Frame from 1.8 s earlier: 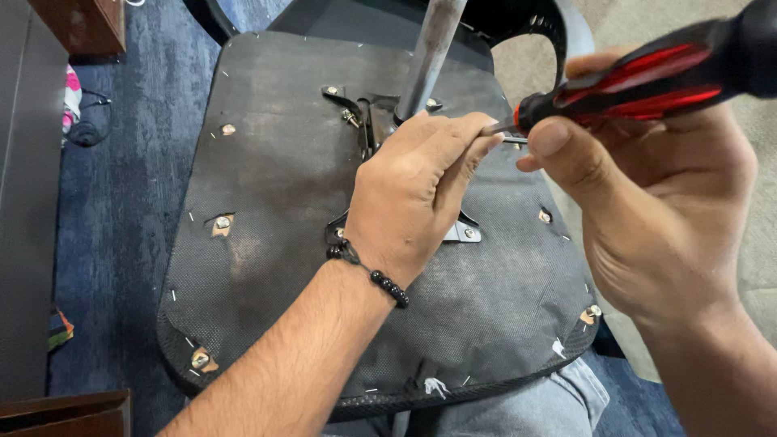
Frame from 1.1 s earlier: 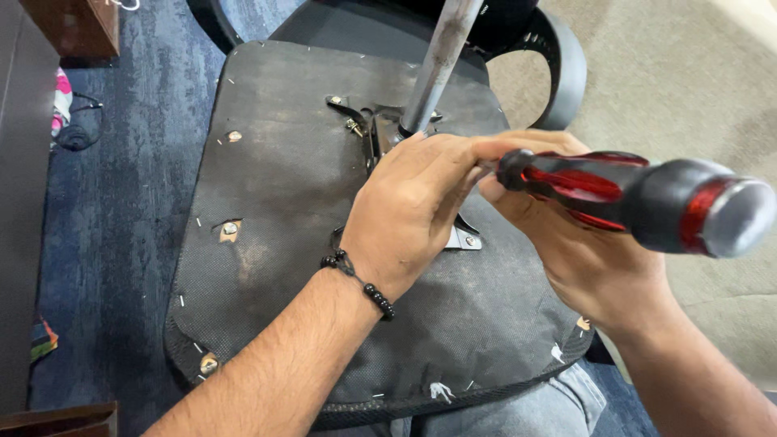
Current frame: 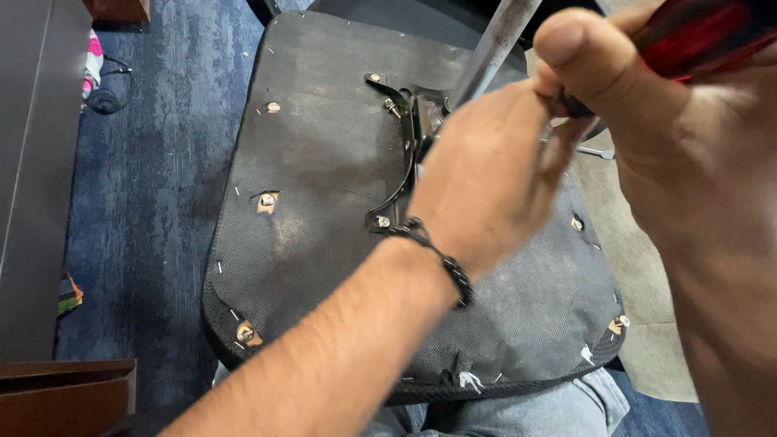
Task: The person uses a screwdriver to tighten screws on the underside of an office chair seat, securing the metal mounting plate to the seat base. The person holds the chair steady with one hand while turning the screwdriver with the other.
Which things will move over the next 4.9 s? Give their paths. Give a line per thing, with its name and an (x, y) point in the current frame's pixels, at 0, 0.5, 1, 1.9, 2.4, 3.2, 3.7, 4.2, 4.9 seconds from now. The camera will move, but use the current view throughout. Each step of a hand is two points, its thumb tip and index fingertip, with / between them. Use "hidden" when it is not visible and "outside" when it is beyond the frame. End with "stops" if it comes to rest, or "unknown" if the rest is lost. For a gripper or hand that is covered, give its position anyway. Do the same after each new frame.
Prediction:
red and black screwdriver: (649, 58) (610, 81) (592, 63) (604, 81) (611, 74) (625, 70) (619, 92) (606, 105) (599, 171)
left hand: (579, 133)/(550, 122) (561, 98)/(542, 126) (581, 88)/(565, 102) (584, 97)/(548, 121) (578, 100)/(555, 133) (600, 101)/(573, 130) (600, 104)/(547, 147) (596, 110)/(533, 158) (585, 147)/(544, 157)
right hand: (562, 41)/(554, 50) (598, 7)/(595, 28) (589, 43)/(587, 64) (621, 32)/(620, 60) (630, 32)/(629, 63) (633, 32)/(634, 68) (629, 53)/(633, 91) (629, 95)/(636, 136) (610, 169)/(620, 210)

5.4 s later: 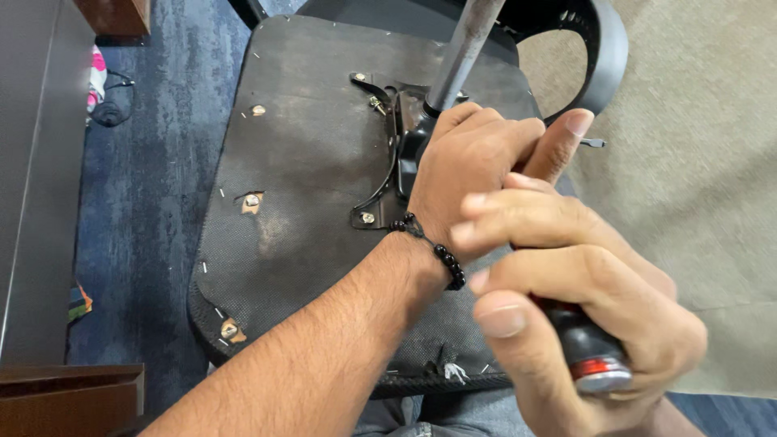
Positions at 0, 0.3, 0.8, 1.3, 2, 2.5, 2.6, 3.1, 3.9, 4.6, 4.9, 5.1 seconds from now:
red and black screwdriver: (565, 318) (620, 294) (522, 271) (564, 235) (496, 217) (596, 147) (590, 152) (612, 272) (619, 267) (591, 207) (563, 264) (560, 261)
black office chair seat with metal mounting plate: (398, 193) (398, 193) (398, 193) (398, 193) (398, 193) (398, 193) (398, 193) (398, 193) (425, 181) (395, 171) (398, 163) (390, 168)
left hand: (573, 147)/(524, 180) (563, 137)/(527, 167) (549, 131)/(561, 88) (559, 122)/(506, 142) (529, 144)/(523, 136) (496, 186)/(437, 113) (500, 184)/(443, 119) (320, 119)/(243, 112) (293, 148)/(264, 201) (286, 193)/(227, 253) (219, 90)/(215, 131) (206, 103)/(217, 137)
right hand: (499, 273)/(502, 285) (569, 265)/(534, 270) (484, 395)/(524, 208) (607, 248)/(561, 268) (455, 270)/(472, 243) (724, 118)/(635, 145) (681, 131)/(658, 145) (684, 201)/(672, 231) (622, 198)/(610, 211) (580, 147)/(588, 158) (547, 197)/(560, 195) (545, 196)/(553, 194)

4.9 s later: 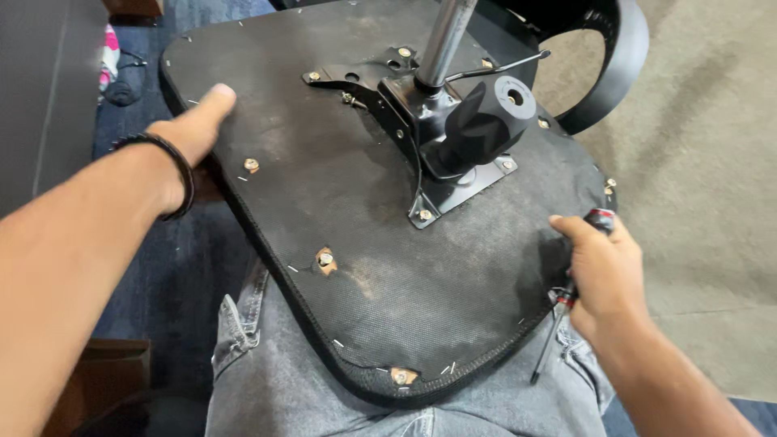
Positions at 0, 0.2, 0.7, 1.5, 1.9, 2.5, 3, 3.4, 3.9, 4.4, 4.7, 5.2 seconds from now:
red and black screwdriver: (568, 291) (566, 287) (566, 257) (600, 265) (591, 271) (620, 261) (561, 195) (541, 270) (478, 284) (430, 275) (440, 268) (445, 275)
black office chair seat with metal mounting plate: (398, 170) (390, 174) (361, 185) (374, 184) (365, 192) (373, 183) (355, 182) stops
left hand: (231, 85)/(229, 124) (218, 97)/(231, 129) (170, 155)/(198, 189) (100, 100)/(131, 156) (149, 162)/(134, 205) (187, 192)/(129, 232) (389, 206)/(345, 162) (390, 189)/(369, 212) (445, 189)/(431, 223) (440, 195)/(423, 220) (439, 188)/(426, 233) (441, 190)/(424, 212)
right hand: (558, 218)/(572, 218) (556, 217)/(565, 216) (550, 192)/(556, 175) (584, 197)/(586, 188) (556, 209)/(556, 211) (583, 184)/(595, 203) (667, 127)/(659, 115) (610, 241)/(600, 265) (531, 334)/(500, 329) (452, 304)/(426, 319) (473, 273)/(430, 297) (419, 277)/(438, 294)

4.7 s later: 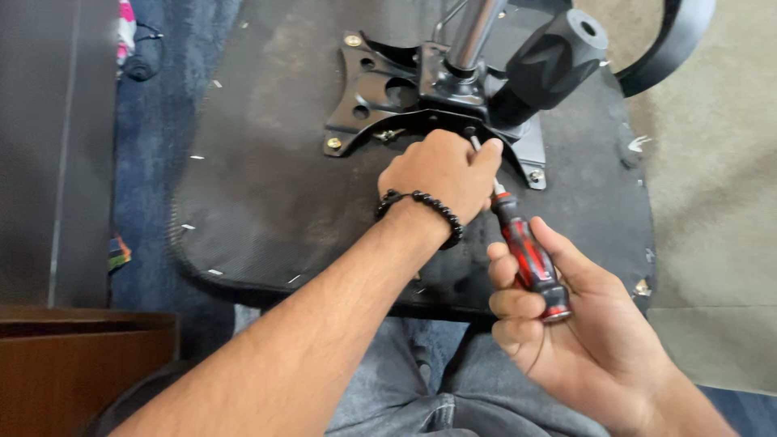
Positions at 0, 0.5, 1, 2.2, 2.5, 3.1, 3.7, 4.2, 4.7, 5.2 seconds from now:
red and black screwdriver: (511, 223) (505, 233) (499, 234) (496, 231) (505, 234) (490, 231) (486, 229) (516, 221) (504, 235) (506, 236)
left hand: (497, 145)/(480, 193) (496, 148)/(474, 172) (492, 145)/(483, 181) (496, 131)/(473, 161) (501, 135)/(476, 165) (500, 129)/(471, 160) (491, 127)/(471, 154) (491, 130)/(469, 161) (488, 131)/(475, 182) (496, 133)/(482, 189)
right hand: (545, 226)/(504, 253) (479, 237)/(496, 253) (492, 224)/(504, 244) (481, 233)/(480, 249) (512, 231)/(482, 243) (477, 259)/(468, 246) (504, 238)/(483, 243) (541, 217)/(484, 227) (527, 219)/(481, 234) (525, 236)/(497, 269)

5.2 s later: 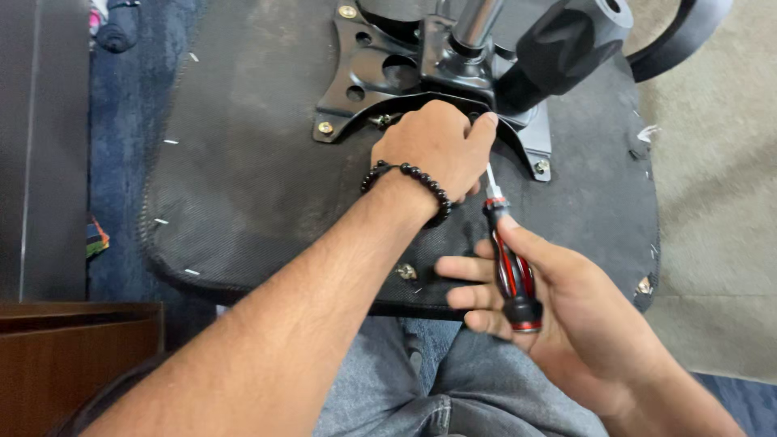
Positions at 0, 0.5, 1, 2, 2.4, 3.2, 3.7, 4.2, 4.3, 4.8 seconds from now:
red and black screwdriver: (500, 226) (526, 208) (525, 217) (516, 214) (515, 215) (505, 224) (512, 221) (505, 231) (502, 224) (491, 229)
left hand: (491, 114)/(475, 175) (509, 124)/(498, 192) (513, 139)/(494, 193) (502, 132)/(498, 188) (494, 127)/(486, 180) (495, 127)/(495, 184) (498, 138)/(501, 170) (498, 139)/(469, 169) (500, 138)/(469, 170) (455, 182)/(418, 111)
right hand: (520, 226)/(490, 261) (565, 197)/(543, 221) (550, 200)/(515, 222) (539, 197)/(522, 227) (528, 198)/(502, 224) (509, 204)/(484, 225) (491, 229)/(505, 226) (507, 215)/(476, 245) (492, 227)/(473, 246) (481, 224)/(462, 243)

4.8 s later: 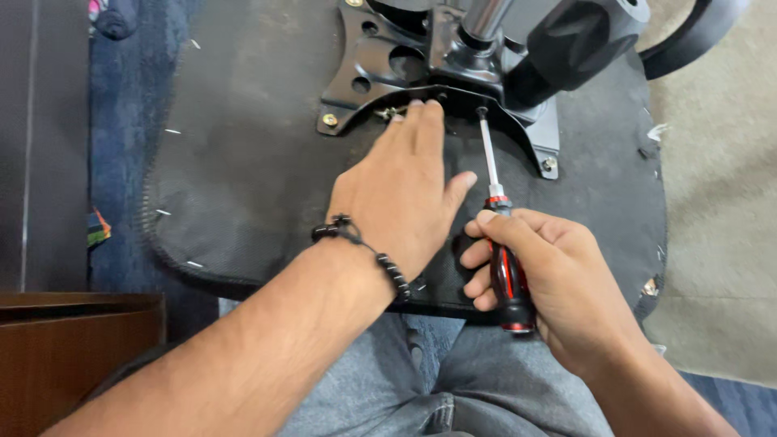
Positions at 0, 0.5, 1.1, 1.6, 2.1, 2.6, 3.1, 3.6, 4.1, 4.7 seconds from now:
red and black screwdriver: (501, 223) (497, 220) (498, 223) (493, 221) (508, 225) (523, 221) (517, 220) (524, 220) (524, 226) (517, 223)
left hand: (466, 176)/(431, 103) (465, 174)/(454, 147) (433, 151)/(409, 109) (433, 163)/(417, 170) (450, 217)/(436, 208) (446, 185)/(421, 207) (457, 240)/(428, 207) (485, 170)/(465, 165) (524, 154)/(477, 200) (535, 175)/(500, 226)
right hand: (492, 218)/(472, 237) (487, 217)/(489, 236) (490, 224)/(480, 234) (517, 212)/(471, 223) (516, 217)/(491, 230) (545, 196)/(482, 216) (534, 194)/(483, 212) (542, 196)/(503, 219) (532, 213)/(491, 230) (531, 202)/(478, 225)

